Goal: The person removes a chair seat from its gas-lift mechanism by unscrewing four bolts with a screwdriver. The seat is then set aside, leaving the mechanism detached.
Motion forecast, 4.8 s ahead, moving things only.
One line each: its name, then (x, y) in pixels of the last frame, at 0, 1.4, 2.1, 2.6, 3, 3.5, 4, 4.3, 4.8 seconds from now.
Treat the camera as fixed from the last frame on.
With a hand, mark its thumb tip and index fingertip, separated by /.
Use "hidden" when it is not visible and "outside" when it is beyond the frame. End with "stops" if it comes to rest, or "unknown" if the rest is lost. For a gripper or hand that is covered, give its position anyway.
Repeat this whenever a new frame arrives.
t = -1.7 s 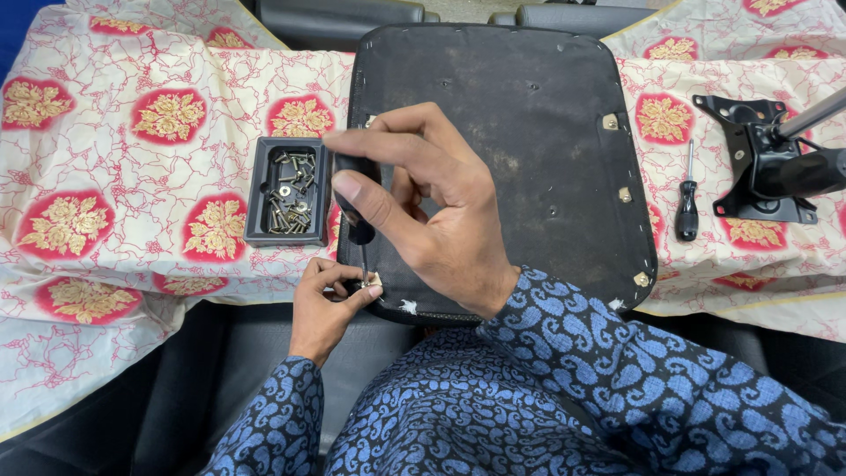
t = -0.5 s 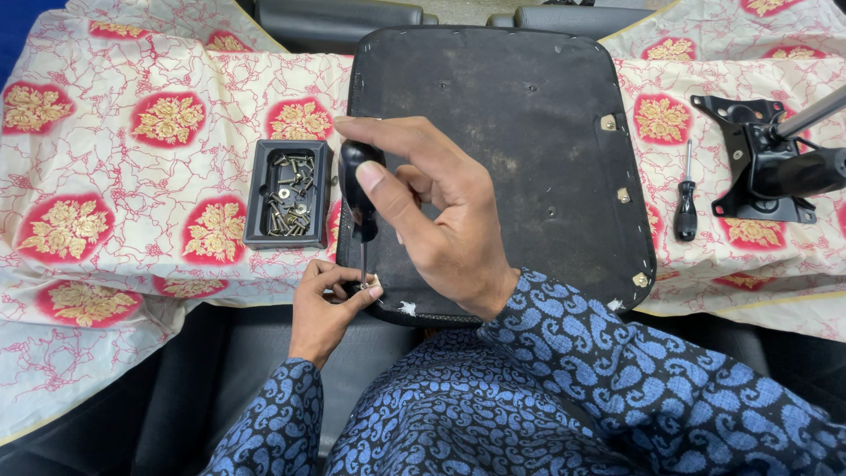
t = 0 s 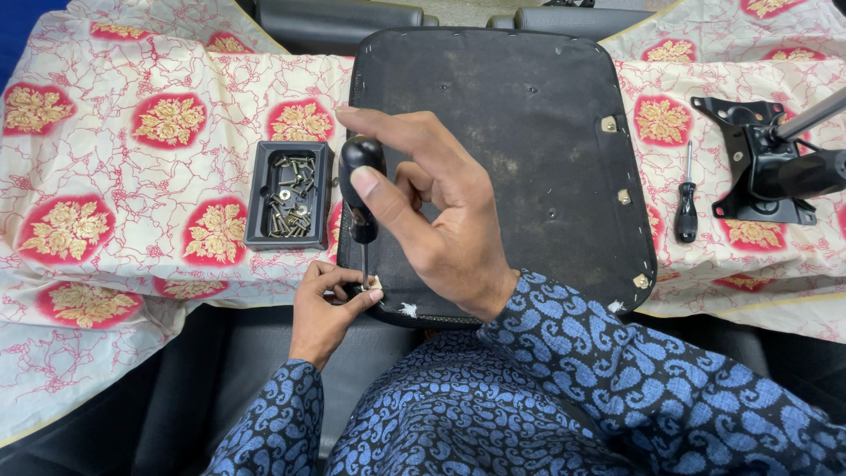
black-handled screwdriver: (362, 212) (360, 215) (363, 210) (359, 210) (358, 212) (357, 215) (357, 216) (356, 218) (350, 225)
right hand: (362, 180)/(345, 127) (344, 193)/(344, 145) (366, 174)/(358, 139) (356, 182)/(350, 145) (357, 185)/(348, 154) (356, 192)/(347, 158) (356, 193)/(346, 161) (343, 206)/(339, 168) (330, 218)/(321, 177)

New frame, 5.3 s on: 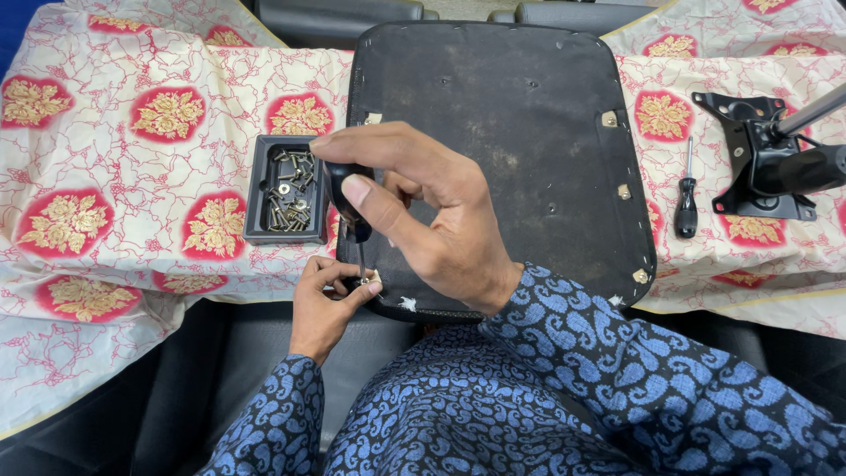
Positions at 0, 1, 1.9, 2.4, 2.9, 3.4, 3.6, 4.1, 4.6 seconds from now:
right hand: (353, 190)/(332, 162) (376, 180)/(349, 148) (355, 181)/(339, 146) (350, 187)/(337, 151) (353, 184)/(338, 145) (345, 186)/(338, 140) (371, 185)/(350, 141) stops

